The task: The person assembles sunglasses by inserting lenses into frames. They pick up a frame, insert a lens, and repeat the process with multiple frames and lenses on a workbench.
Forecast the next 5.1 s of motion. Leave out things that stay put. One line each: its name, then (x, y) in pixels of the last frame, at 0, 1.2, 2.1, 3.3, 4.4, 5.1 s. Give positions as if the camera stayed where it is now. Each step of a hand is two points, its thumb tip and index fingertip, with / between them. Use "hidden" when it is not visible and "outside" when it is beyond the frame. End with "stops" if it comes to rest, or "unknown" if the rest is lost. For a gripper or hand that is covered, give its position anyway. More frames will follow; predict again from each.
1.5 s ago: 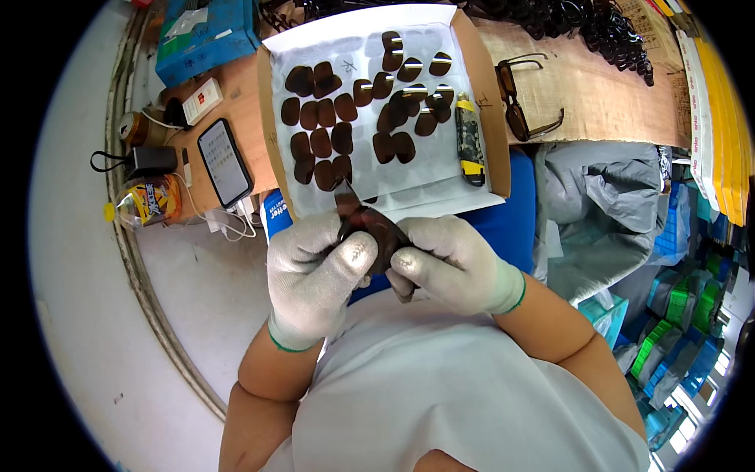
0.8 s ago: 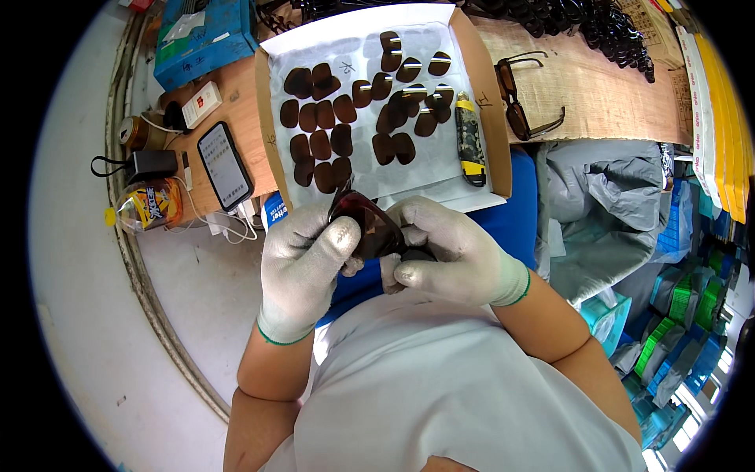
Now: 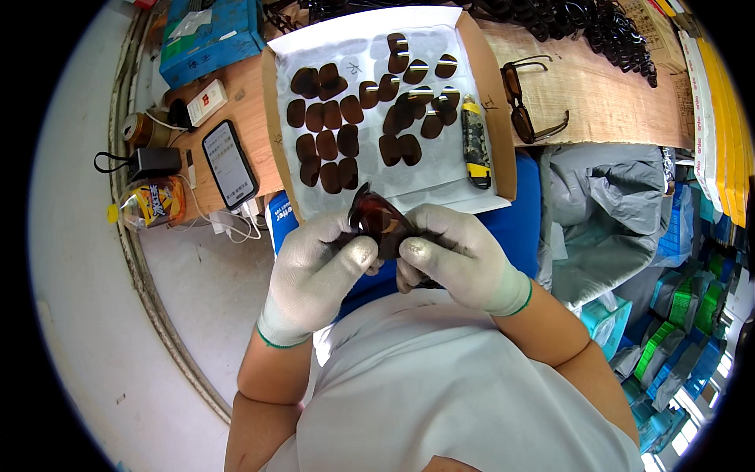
brown sunglasses: (387, 230) (393, 229) (383, 232) (358, 261) (357, 252) (361, 252)
brown tinted lens: (380, 221) (381, 222) (374, 228) (338, 266) (311, 235) (326, 227)
left hand: (380, 247)/(383, 227) (384, 245)/(379, 238) (375, 244)/(374, 246) (354, 295)/(346, 267) (303, 253)/(324, 237) (314, 236)/(343, 223)
right hand: (406, 248)/(394, 252) (403, 252)/(413, 244) (395, 251)/(409, 249) (408, 265)/(411, 254) (420, 307)/(412, 273) (415, 324)/(404, 281)

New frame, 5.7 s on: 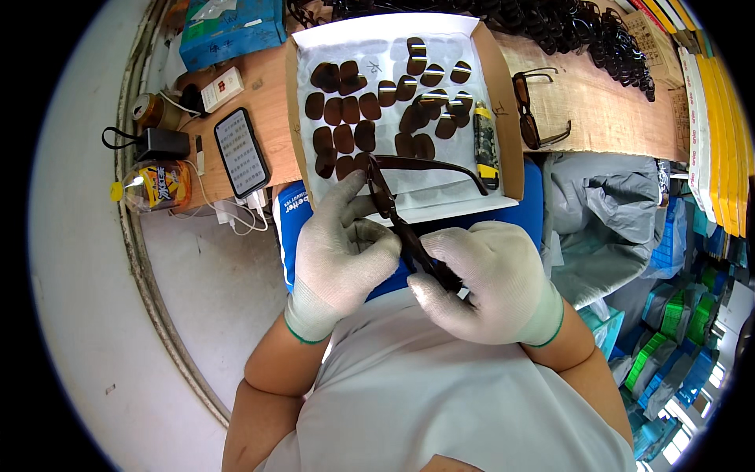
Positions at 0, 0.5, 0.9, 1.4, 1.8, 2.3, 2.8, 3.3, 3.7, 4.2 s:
brown sunglasses: (399, 224) (394, 224) (389, 232) (372, 243) (525, 103) (509, 106) (522, 101) stops
brown sunglasses frame: hidden hidden hidden hidden hidden (306, 1) outside (299, 157) (347, 185) (408, 220)
brown tinted lens: (380, 191) (363, 201) (352, 208) (357, 234) (519, 95) hidden hidden hidden hidden hidden
brown tinted lens: hidden hidden hidden hidden hidden hidden hidden hidden (430, 148) (426, 214)
left hand: (389, 242)/(358, 179) (383, 230)/(362, 175) (328, 227)/(347, 165) (373, 256)/(339, 178) (321, 90)/(304, 63) (312, 6)/(311, 12) outside (309, 183)/(309, 157) (341, 214)/(345, 208) (404, 247)/(416, 238)
right hand: (415, 284)/(440, 263) (443, 276)/(435, 251) (442, 283)/(445, 267) (410, 286)/(380, 241) (536, 127)/(550, 116) (509, 123)/(523, 108) (510, 111)/(522, 84) (419, 134)/(426, 113) (423, 161)/(425, 145) (448, 218)/(448, 207)

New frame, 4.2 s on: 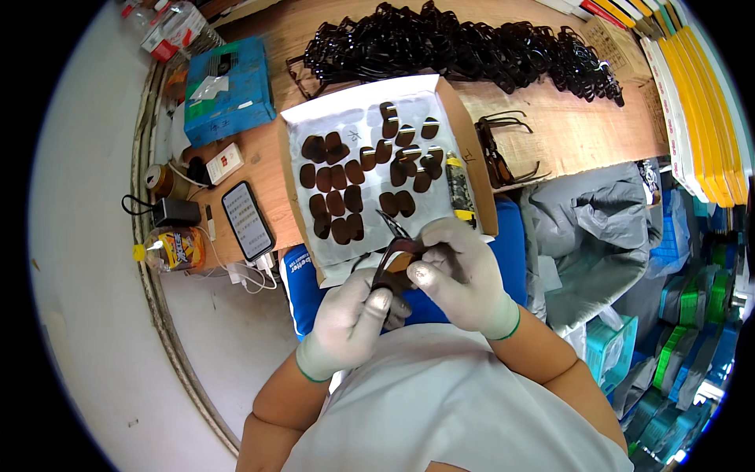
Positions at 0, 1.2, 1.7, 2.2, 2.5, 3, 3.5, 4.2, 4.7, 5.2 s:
brown sunglasses frame: (387, 271) (385, 288) (389, 294) (378, 299) (370, 285) (384, 269) (392, 264) (410, 255) (427, 221) (443, 197)
brown tinted lens: (400, 265) (397, 272) (402, 281) (394, 283) (386, 272) (397, 254) (405, 253) (423, 244) (455, 235) (462, 222)
left hand: (385, 293)/(397, 285) (382, 301)/(386, 290) (387, 306)/(393, 299) (384, 309)/(377, 305) (380, 299)/(354, 290) (388, 278)/(373, 268) (396, 287)/(382, 266) (404, 274)/(404, 250) (346, 146)/(337, 145) (307, 143)/(294, 136)
right hand: (417, 266)/(418, 258) (413, 277)/(426, 288) (412, 292)/(403, 288) (403, 300)/(412, 291) (398, 287)/(416, 285) (411, 265)/(428, 267) (420, 270)/(421, 265) (415, 263)/(414, 259) (468, 241)/(457, 239) (477, 221)/(459, 233)

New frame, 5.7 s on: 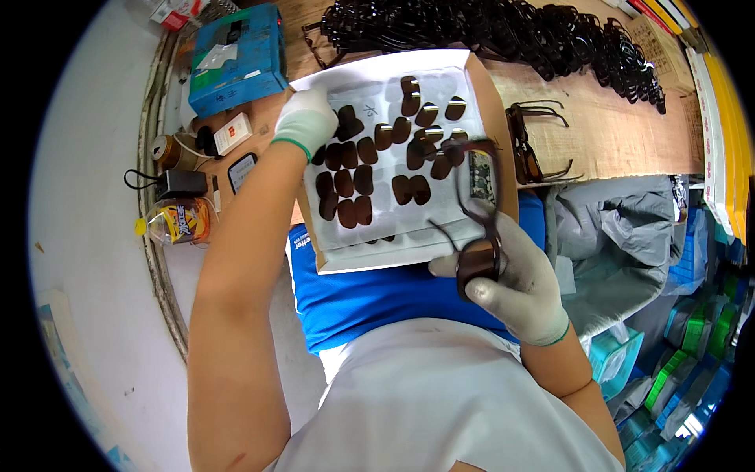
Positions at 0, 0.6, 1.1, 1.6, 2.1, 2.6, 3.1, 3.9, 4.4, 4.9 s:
brown sunglasses frame: (486, 224) (394, 272) (382, 281) (377, 290) (377, 293) (387, 288) (395, 286) (393, 297) (386, 314) (375, 320)
brown tinted lens: (478, 267) (408, 300) hidden hidden hidden hidden hidden hidden hidden hidden
brown tinted lens: hidden (352, 284) (374, 274) (367, 285) (371, 289) (378, 282) (391, 283) (390, 295) (383, 315) (373, 323)
left hand: (325, 109)/(321, 102) (372, 287)/(365, 270) (364, 290)/(374, 287) (362, 300)/(371, 292) (358, 306)/(367, 294) (367, 300)/(367, 289) (380, 299)/(375, 294) (375, 315)/(380, 307) (375, 338)/(395, 328) (375, 341)/(382, 334)
right hand: (478, 280)/(468, 210) (405, 305)/(381, 275) (399, 304)/(386, 302) (393, 310)/(386, 312) (393, 308)/(389, 316) (399, 308)/(398, 316) (411, 303)/(405, 313) (411, 315)/(397, 300) (402, 323)/(396, 310) (395, 335)/(386, 328)

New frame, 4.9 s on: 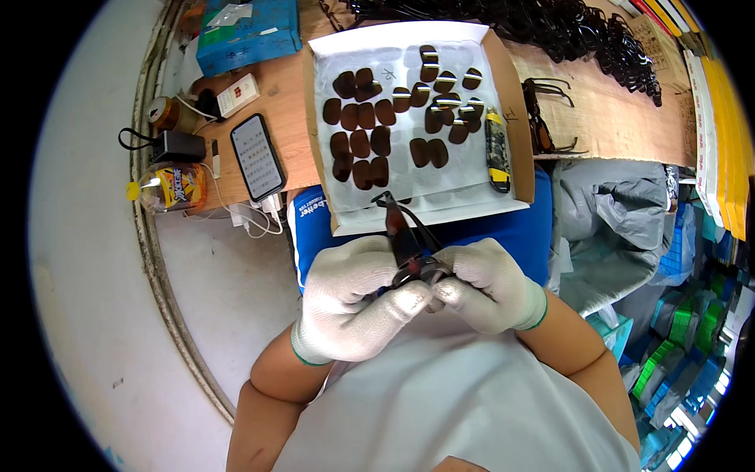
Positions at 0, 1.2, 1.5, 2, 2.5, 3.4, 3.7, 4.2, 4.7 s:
brown sunglasses frame: (419, 270) (415, 260) (423, 264) (428, 251) (429, 242) (424, 246) (426, 251) (428, 253) (427, 272)
brown tinted lens: (416, 274) (406, 255) (413, 261) (414, 243) (417, 236) (416, 239) (419, 243) (421, 246) (418, 265)
left hand: (431, 286)/(432, 282) (396, 264)/(404, 261) (409, 278)/(417, 263) (409, 256)/(410, 255) (416, 249)/(406, 243) (407, 262)/(409, 246) (417, 276)/(396, 268) (423, 282)/(397, 274) (427, 291)/(427, 264)
right hand: (436, 289)/(423, 284) (438, 288)/(420, 280) (439, 287)/(429, 280) (434, 273)/(439, 268) (430, 257)/(445, 258) (443, 283)/(418, 244) (453, 280)/(422, 253) (452, 279)/(416, 262) (442, 316)/(418, 273)

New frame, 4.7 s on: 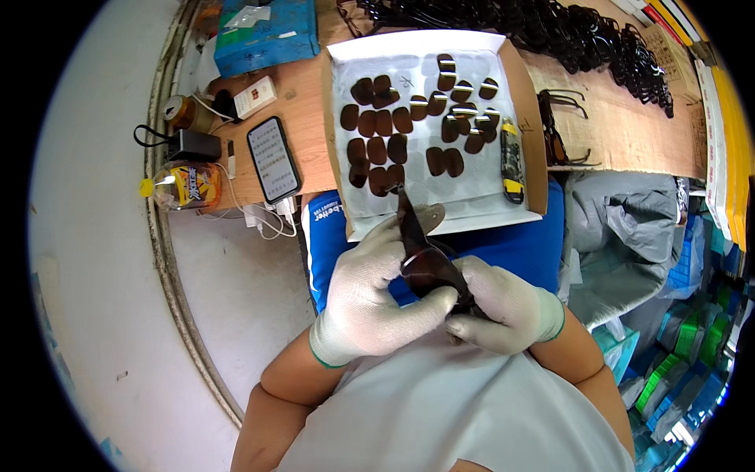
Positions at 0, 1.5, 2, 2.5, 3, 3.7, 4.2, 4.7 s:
brown sunglasses frame: (441, 281) (551, 127) (562, 126) stops
brown sunglasses frame: (350, 19) (348, 18) outside (377, 156) (409, 227) (441, 272) (433, 256) (431, 242)
brown tinted lens: (433, 274) (551, 111) (561, 107) stops
brown tinted lens: (453, 162) (453, 162) (453, 162) (436, 165) (479, 245) (455, 259) (446, 247) (440, 231)
left hand: (441, 299)/(441, 273) (327, 36)/(323, 37) outside (385, 197)/(391, 168) (417, 254)/(414, 235) (439, 285)/(439, 274) (427, 267)/(432, 254) (423, 258)/(427, 237)
right hand: (454, 324)/(432, 281) (547, 134)/(563, 130) (482, 126)/(481, 110) (438, 170)/(439, 158) (468, 249)/(471, 233) (469, 256)/(450, 259) (461, 248)/(447, 251) (450, 233)/(465, 243)

